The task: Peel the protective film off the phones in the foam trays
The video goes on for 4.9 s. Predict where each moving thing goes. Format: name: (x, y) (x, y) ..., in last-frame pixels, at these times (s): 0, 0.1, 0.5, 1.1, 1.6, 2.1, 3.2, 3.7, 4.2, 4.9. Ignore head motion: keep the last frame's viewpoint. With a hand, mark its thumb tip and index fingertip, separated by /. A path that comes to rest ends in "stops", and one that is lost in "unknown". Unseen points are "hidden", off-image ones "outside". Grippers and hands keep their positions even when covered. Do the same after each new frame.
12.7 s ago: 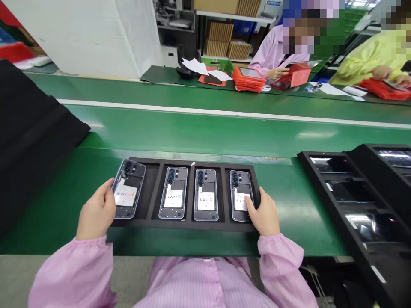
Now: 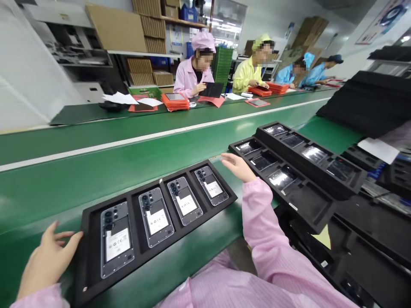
smartphone with white label: (117, 238) (117, 238) (117, 238) (116, 228) (103, 221) (115, 218) (95, 231) (97, 238) (101, 251) (79, 234)
smartphone with white label: (211, 185) (211, 185) (211, 185) (186, 179) (180, 187) (184, 182) (146, 204) (148, 205) (154, 206) (154, 205)
left hand: (80, 225)/(58, 220) (84, 225)/(67, 219) (127, 206)/(120, 199) (114, 200)/(119, 199) (103, 200)/(115, 195) (125, 191)/(134, 186) (123, 189)/(130, 187) (122, 181)/(133, 180) (118, 178)/(133, 181) unknown
right hand: (218, 164)/(216, 158) (214, 174)/(212, 166) (209, 188)/(209, 179) (195, 192)/(192, 183) (182, 199)/(186, 179) (187, 187)/(193, 166) (155, 203)/(163, 176) (156, 200)/(161, 173) (155, 197)/(162, 172) (151, 194)/(157, 166)

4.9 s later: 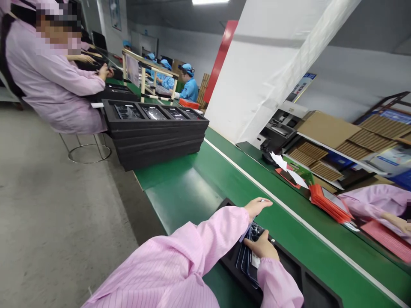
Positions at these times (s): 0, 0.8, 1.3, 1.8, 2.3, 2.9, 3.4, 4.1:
smartphone with white label: (245, 227) (264, 213) (251, 218) (251, 218) (249, 216) (257, 213) (269, 235) (277, 260)
smartphone with white label: (243, 259) (243, 259) (243, 259) (243, 259) (243, 259) (258, 241) (259, 245) (274, 265)
smartphone with white label: hidden hidden hidden hidden hidden hidden (249, 251) (262, 277)
smartphone with white label: (255, 253) (244, 253) (245, 252) (247, 251) (244, 248) (268, 247) (265, 254) (287, 281)
right hand: (246, 238)/(267, 230) (237, 240)/(263, 235) (236, 236)/(263, 233) (241, 238)/(266, 238) (238, 231)/(266, 235) (266, 235)/(288, 235) (257, 254)/(281, 236) (269, 277)/(275, 242)

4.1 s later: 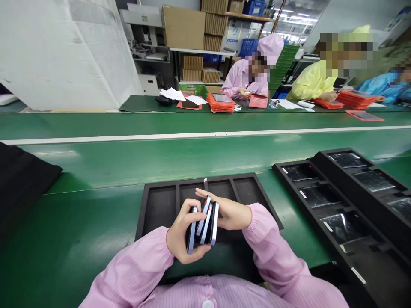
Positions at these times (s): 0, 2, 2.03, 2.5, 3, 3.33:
smartphone with white label: (192, 229) (190, 215) (191, 216) (198, 211) (205, 239) (182, 207)
smartphone with white label: (202, 217) (199, 214) (199, 214) (206, 210) (213, 239) (188, 207)
smartphone with white label: (207, 223) (204, 213) (204, 214) (210, 210) (218, 240) (191, 206)
smartphone with white label: (214, 223) (209, 213) (210, 213) (215, 210) (224, 240) (194, 204)
left hand: (209, 245)/(207, 214) (204, 247)/(192, 198) (205, 244)/(194, 198) (204, 245)/(189, 177) (215, 263)/(230, 239) (203, 224)/(179, 186)
right hand: (208, 224)/(195, 191) (193, 247)/(198, 193) (193, 246)/(198, 193) (196, 199)/(184, 201) unknown

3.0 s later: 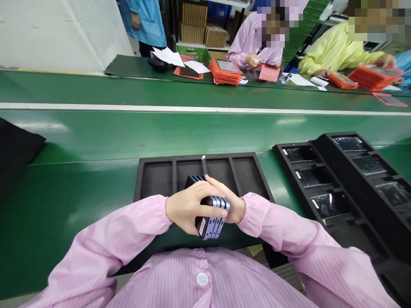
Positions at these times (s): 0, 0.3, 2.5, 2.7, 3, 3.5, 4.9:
smartphone with white label: (204, 212) (181, 181) (188, 185) (188, 184) (188, 183) (188, 193) (192, 181)
smartphone with white label: (211, 212) (185, 181) (193, 185) (192, 184) (192, 183) (193, 193) (196, 181)
smartphone with white label: (216, 213) (189, 180) (197, 184) (197, 183) (197, 182) (198, 192) (200, 181)
smartphone with white label: (222, 214) (194, 179) (201, 183) (201, 182) (201, 181) (202, 191) (205, 180)
left hand: (212, 233)/(230, 213) (201, 199)/(177, 159) (204, 204)/(195, 163) (205, 204)/(195, 162) (201, 206)/(194, 164) (199, 212)/(195, 166) (206, 201)/(199, 161)

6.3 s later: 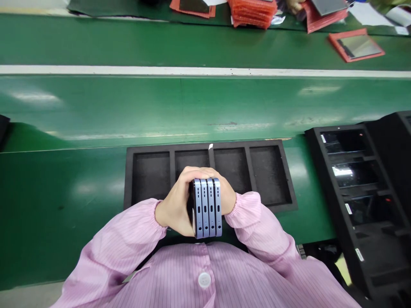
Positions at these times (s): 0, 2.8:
smartphone with white label: (198, 209) (191, 213)
smartphone with white label: (211, 208) (204, 213)
left hand: (217, 235)/(211, 177) (212, 241)/(203, 188)

